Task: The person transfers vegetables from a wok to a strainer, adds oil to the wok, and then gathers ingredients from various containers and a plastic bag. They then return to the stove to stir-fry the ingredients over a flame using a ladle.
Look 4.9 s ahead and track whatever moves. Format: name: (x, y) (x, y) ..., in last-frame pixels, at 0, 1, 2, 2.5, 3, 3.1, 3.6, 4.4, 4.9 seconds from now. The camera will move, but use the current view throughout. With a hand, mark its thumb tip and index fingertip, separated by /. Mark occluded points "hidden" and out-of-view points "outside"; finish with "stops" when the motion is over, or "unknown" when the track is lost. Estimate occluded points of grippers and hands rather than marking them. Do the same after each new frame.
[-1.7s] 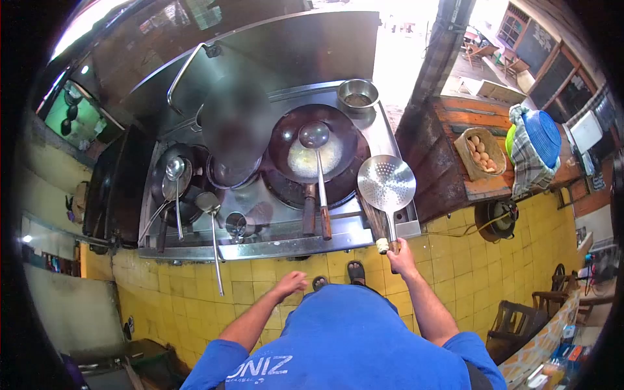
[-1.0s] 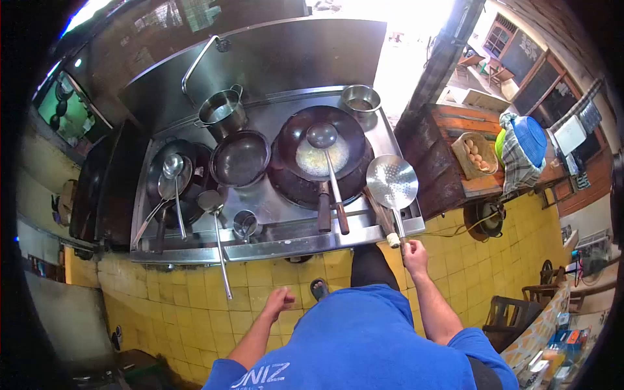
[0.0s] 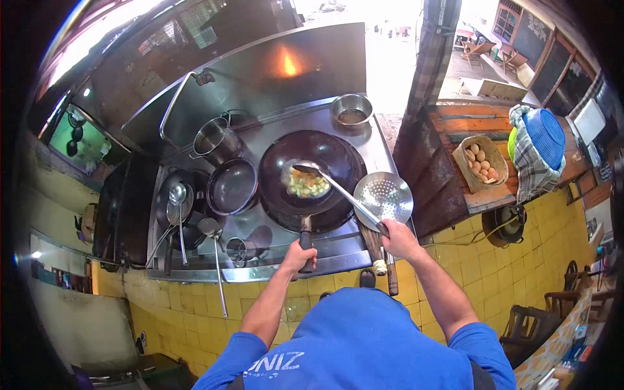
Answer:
black wok with a dark handle: (305, 174) (340, 168) (355, 161) (353, 161) (349, 158) (347, 158) (336, 158) (304, 174) (307, 169)
long metal ladle with a wooden grip: (338, 189) (388, 192) (410, 229) (410, 214) (397, 206) (403, 222) (395, 228) (347, 182) (309, 183)
chopped mixed vegetables: (306, 183) (369, 195) (385, 211) stops
left hand: (316, 249)/(312, 244) (330, 262)/(321, 254) (324, 258)/(317, 248) (326, 257)/(318, 247) (328, 259)/(319, 250) (326, 258)/(317, 248) (310, 256)/(300, 246) (301, 239)/(298, 237) (278, 279)/(282, 277)
right hand: (385, 232)/(384, 221) (422, 260)/(425, 246) (449, 294)/(451, 282) (451, 282)/(452, 273) (447, 272)/(448, 265) (455, 278)/(456, 272) (438, 287)/(440, 280) (357, 244)/(361, 231) (329, 243)/(331, 228)

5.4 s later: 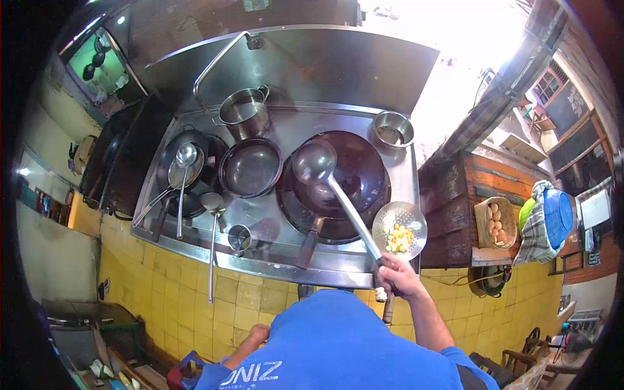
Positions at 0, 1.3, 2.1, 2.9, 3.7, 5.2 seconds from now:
long metal ladle with a wooden grip: (341, 198) (225, 177) (140, 212) (90, 170) (96, 165) (305, 229)
left hand: (270, 325)/(272, 328) (231, 317)/(233, 318) (213, 348)/(214, 348) (175, 352)/(178, 354) (162, 338)/(162, 340) (196, 327)/(197, 327)
right hand: (382, 266)/(377, 254) (245, 230)/(246, 227) (165, 255)/(165, 252) (96, 178)/(97, 179) (103, 173)/(103, 174) (302, 270)/(302, 273)

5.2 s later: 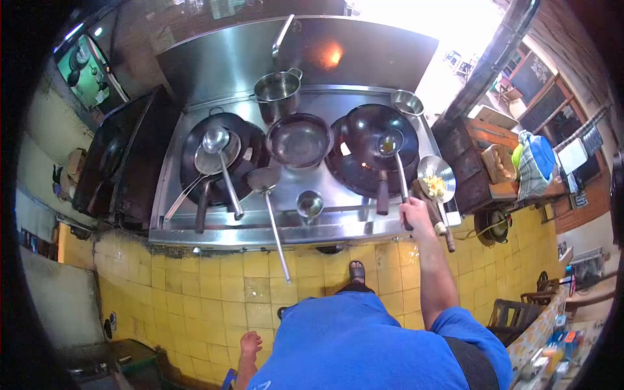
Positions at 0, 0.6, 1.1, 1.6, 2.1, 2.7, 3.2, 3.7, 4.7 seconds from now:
long metal ladle with a wooden grip: (399, 166) (425, 142) (396, 149) (411, 135) (415, 141) (408, 156) (435, 165) (400, 161) hidden
left hand: (256, 330)/(256, 330) (306, 302)/(305, 302) (288, 305)/(289, 303) (312, 300)/(313, 301) (336, 274)/(337, 277) (336, 313)/(338, 313) (390, 344)/(392, 347) (408, 361)/(408, 360) (462, 351)/(458, 351)
right hand: (400, 203)/(402, 205) (434, 189)/(432, 187) (410, 195)/(412, 195) (425, 184)/(425, 174) (434, 182)/(430, 177) (434, 185)/(429, 185) (433, 196)/(434, 203) (400, 174)/(403, 171) outside

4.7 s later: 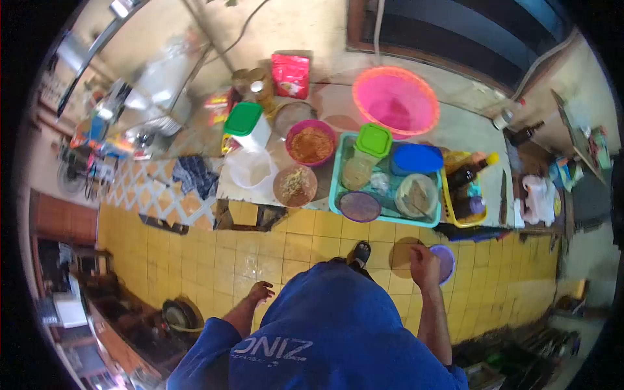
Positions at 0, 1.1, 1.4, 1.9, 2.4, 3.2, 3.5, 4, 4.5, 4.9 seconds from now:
pinch of chopped garlic: (293, 183) (308, 179) (312, 178) outside outside outside outside outside hidden hidden
left hand: (271, 287)/(274, 284) (291, 208)/(294, 208) (293, 224)/(294, 226) (335, 275)/(334, 272) (399, 357)/(399, 352) (424, 376)/(422, 374) (413, 370)/(412, 367) (412, 369)/(411, 366) (387, 365)/(384, 357) (371, 322)/(365, 316)
right hand: (415, 249)/(416, 246) (293, 191)/(295, 192) (313, 176)/(316, 175) outside outside outside outside outside outside outside

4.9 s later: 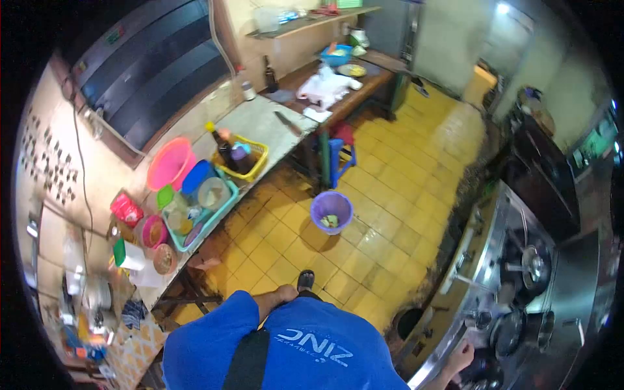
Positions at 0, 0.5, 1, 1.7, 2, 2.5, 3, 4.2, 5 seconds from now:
small clear plastic bag of pale food pieces: hidden hidden hidden (346, 80) (346, 80) (346, 80) (343, 80) (383, 46) (388, 75)
left hand: (297, 292)/(293, 294) (250, 265)/(248, 273) (307, 251)/(307, 258) (380, 139)/(379, 142) (410, 92)/(407, 96) (373, 82)/(376, 85) (345, 82)/(338, 85) (384, 54)/(383, 50) (393, 82)/(390, 77)
right hand: (464, 341)/(465, 341) (388, 253)/(391, 253) (426, 227)/(426, 229) (463, 207)/(464, 211) (470, 182)/(470, 187) (478, 116)/(477, 116) (428, 89)/(427, 89) (383, 47)/(380, 45) (391, 77)/(387, 78)

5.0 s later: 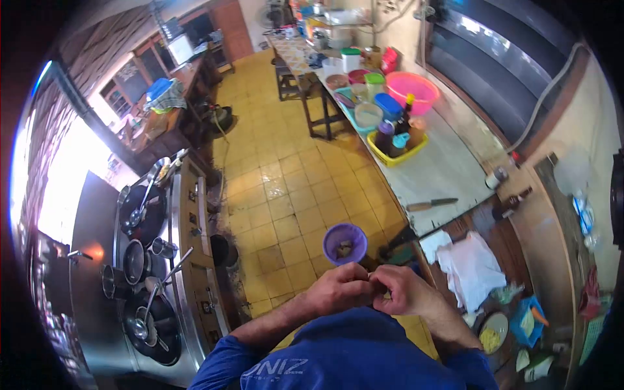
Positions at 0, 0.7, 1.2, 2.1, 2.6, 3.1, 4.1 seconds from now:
small clear plastic bag of pale food pieces: (375, 286) (383, 154) (379, 127) (438, 148) (442, 150) (436, 154) (432, 170)
left hand: (365, 295)/(371, 290) (376, 159)/(378, 152) (377, 133)/(380, 122) (434, 142)/(435, 140) (446, 149)/(445, 142) (434, 154)/(436, 151) (429, 173)/(429, 171)
right hand: (376, 297)/(373, 283) (384, 163)/(386, 153) (397, 124)/(399, 123) (440, 153)/(442, 153) (442, 153)/(444, 152) (443, 149)/(444, 149) (439, 172)/(439, 169)

